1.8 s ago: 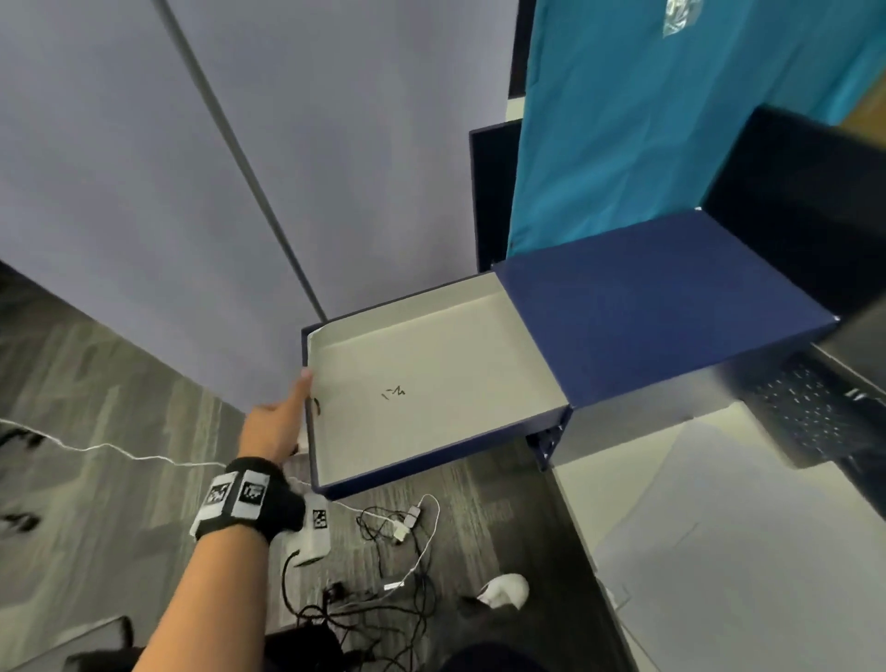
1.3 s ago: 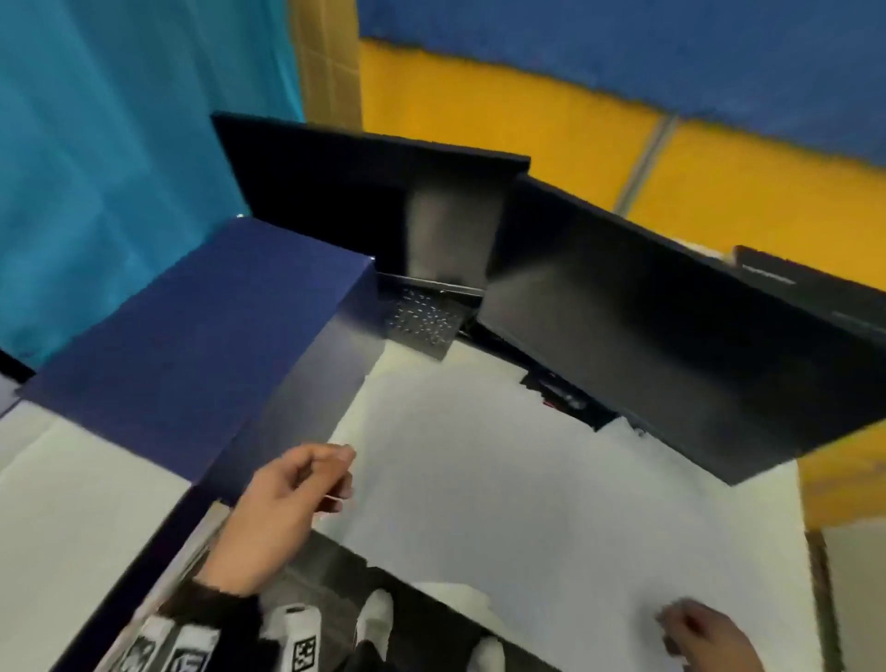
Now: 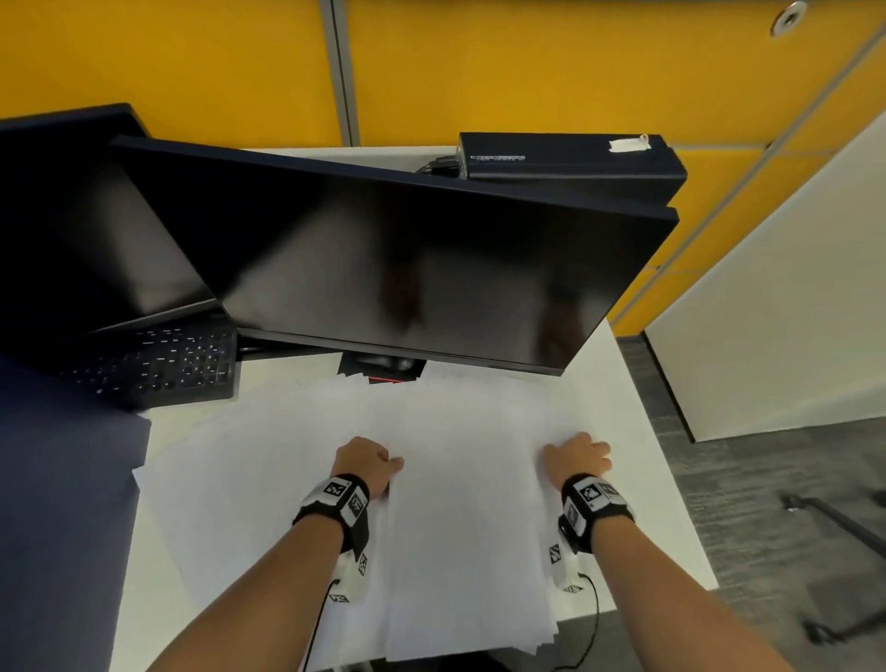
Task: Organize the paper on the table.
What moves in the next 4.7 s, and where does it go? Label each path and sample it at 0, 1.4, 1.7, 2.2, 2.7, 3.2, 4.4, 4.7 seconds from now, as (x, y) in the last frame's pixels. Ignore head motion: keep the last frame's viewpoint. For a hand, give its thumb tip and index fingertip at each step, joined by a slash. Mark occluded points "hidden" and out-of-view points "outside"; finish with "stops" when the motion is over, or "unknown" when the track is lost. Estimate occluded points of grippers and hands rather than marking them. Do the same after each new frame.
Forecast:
stack of white paper sheets: (401, 499) (368, 510) (369, 508) (374, 503) (382, 499) (376, 502) (371, 510) (371, 516)
left hand: (400, 461)/(379, 472) (301, 468)/(270, 474) (293, 484)/(282, 497) (309, 453)/(294, 453) (335, 416)/(328, 415) (359, 499)/(354, 535) (261, 468)/(232, 470) (308, 448)/(286, 452)
right hand: (555, 453)/(579, 449) (493, 462)/(503, 452) (503, 462)/(524, 447) (512, 437)/(537, 433) (464, 401)/(489, 392) (465, 496)/(495, 465) (473, 429)/(493, 420) (444, 432)/(460, 417)

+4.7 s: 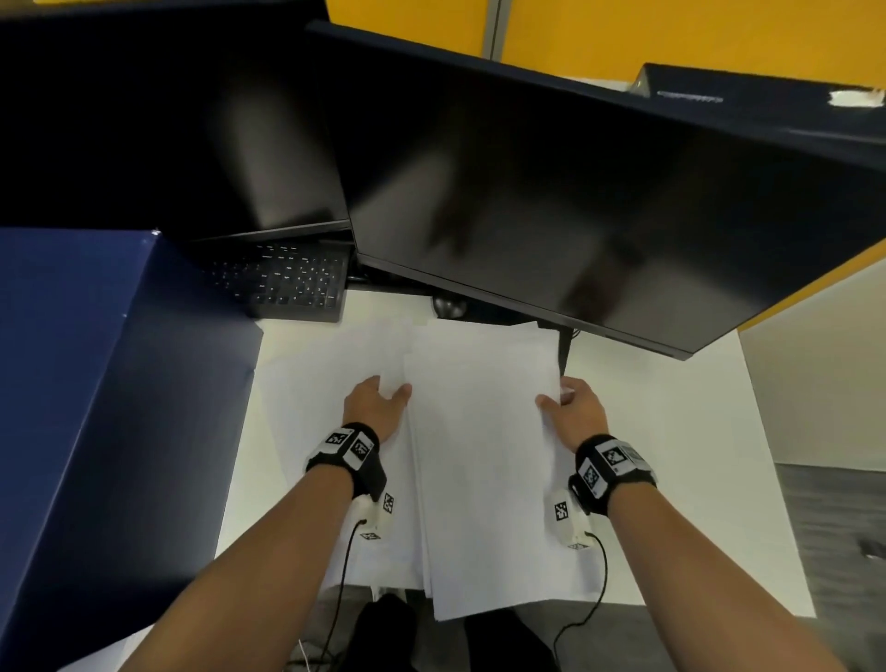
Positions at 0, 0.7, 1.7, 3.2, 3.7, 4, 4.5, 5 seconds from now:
stack of white paper sheets: (457, 460) (456, 464) (447, 468) (429, 482) (426, 486) (424, 478) (419, 479) (416, 491)
left hand: (408, 383)/(382, 383) (383, 402)/(381, 429) (379, 386)/(355, 388) (354, 451)/(335, 475) (350, 501)/(327, 522) (346, 489)/(335, 518) (316, 391)/(332, 386) (324, 501)/(329, 517)
right hand: (541, 395)/(557, 383) (576, 409)/(584, 416) (512, 396)/(527, 390) (503, 431)/(520, 433) (509, 485)/(530, 497) (511, 468)/(526, 499) (468, 374)/(481, 396) (494, 478)/(497, 469)

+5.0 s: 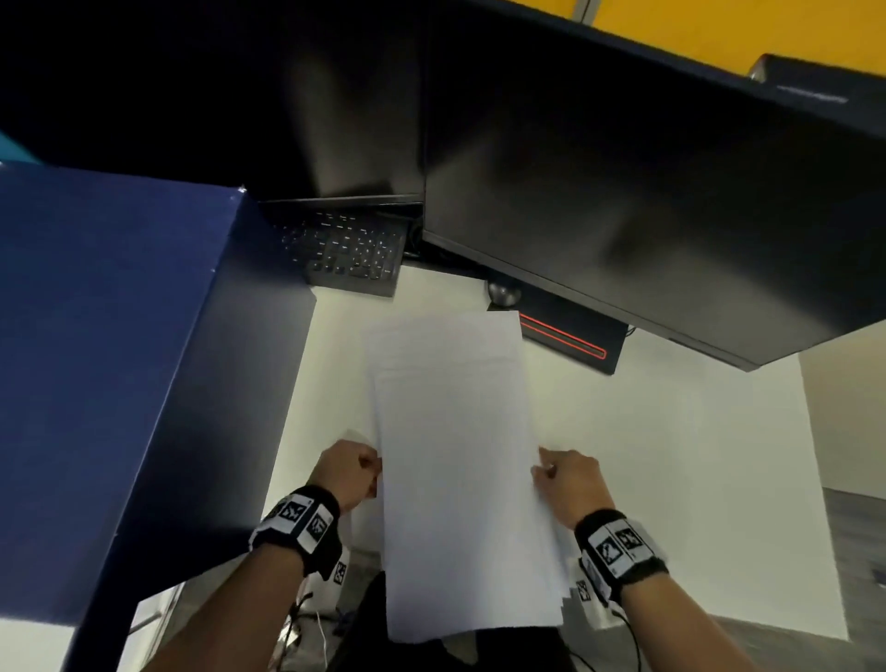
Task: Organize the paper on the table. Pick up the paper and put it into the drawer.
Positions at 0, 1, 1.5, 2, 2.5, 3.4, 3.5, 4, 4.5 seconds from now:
stack of white paper sheets: (460, 471) (448, 466) (445, 466) (446, 429) (539, 237) (529, 345) (539, 318) (539, 331) (553, 348)
left hand: (370, 471)/(376, 487) (373, 486)/(358, 510) (424, 416)/(377, 423) (406, 433)/(395, 412) (439, 300)/(382, 361) (465, 339)/(450, 344) (466, 320)/(457, 298) (472, 330)/(461, 293) (480, 255)/(464, 275)
right hand: (538, 468)/(539, 459) (534, 494)/(535, 519) (472, 437)/(511, 422) (482, 439)/(487, 406) (601, 319)/(629, 288) (573, 357)/(594, 316) (586, 343)/(614, 298) (599, 348)/(621, 325) (652, 290)/(650, 294)

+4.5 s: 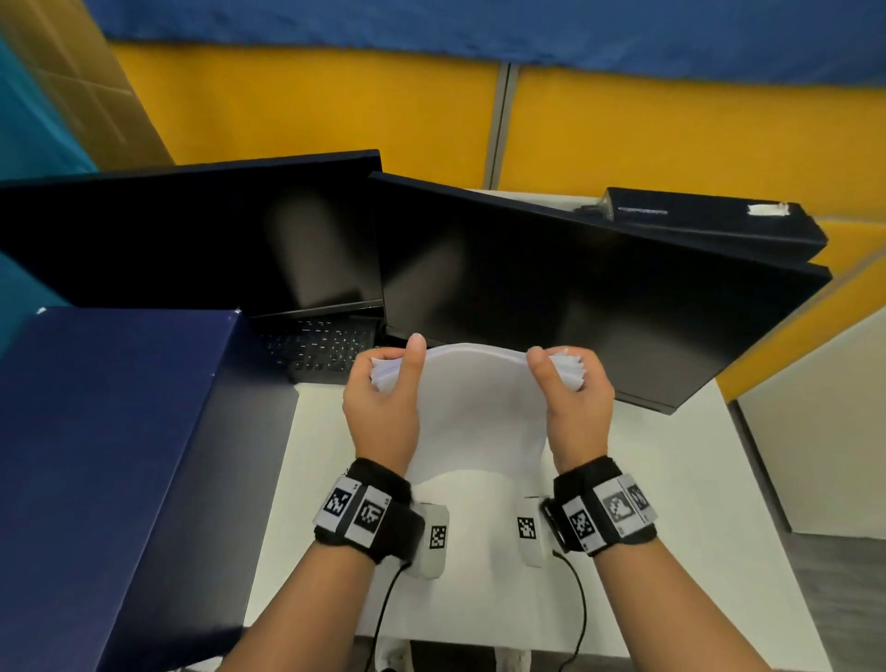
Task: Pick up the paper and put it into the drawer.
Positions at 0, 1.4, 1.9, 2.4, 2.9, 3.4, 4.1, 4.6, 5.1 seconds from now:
stack of white paper sheets: (478, 405) (480, 391) (481, 399) (451, 396) (454, 410) (491, 386) (488, 447) (488, 459) (490, 458)
left hand: (413, 341)/(406, 357) (444, 397)/(423, 373) (411, 335)/(418, 367) (453, 398)/(436, 330) (370, 392)/(356, 363) (408, 419)/(401, 411) (385, 425)/(389, 416) (402, 435)/(402, 387) (403, 444)/(403, 412)
right hand: (536, 353)/(546, 357) (513, 401)/(526, 373) (550, 333)/(542, 352) (480, 370)/(485, 369) (573, 401)/(572, 375) (557, 430)/(574, 413) (584, 440)/(581, 420) (591, 441)/(586, 419) (590, 450)/(603, 420)

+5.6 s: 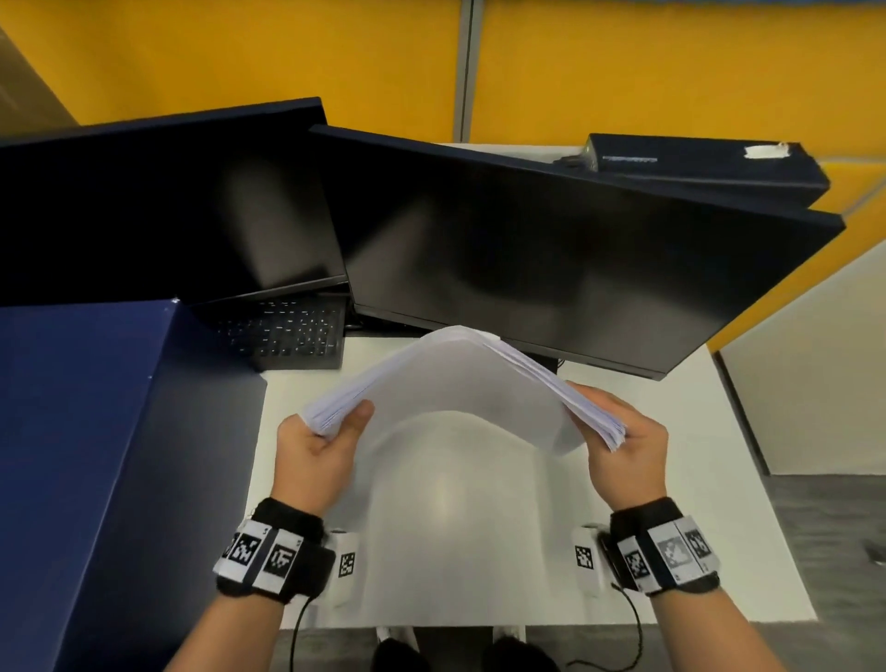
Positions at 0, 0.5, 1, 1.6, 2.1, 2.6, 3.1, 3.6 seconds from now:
stack of white paper sheets: (461, 377) (469, 405) (469, 410) (471, 408) (465, 409) (460, 409) (464, 403) (452, 419)
left hand: (367, 406)/(365, 405) (385, 434)/(374, 419) (389, 423)/(373, 405) (388, 433)/(374, 386) (384, 424)/(374, 399) (381, 420)/(360, 398) (384, 412)/(367, 389) (492, 355)/(482, 351)
right hand: (570, 408)/(569, 387) (545, 431)/(554, 410) (542, 421)/(555, 406) (565, 400)/(564, 385) (543, 423)/(553, 394) (530, 417)/(550, 396) (562, 377)/(551, 395) (478, 417)/(481, 385)

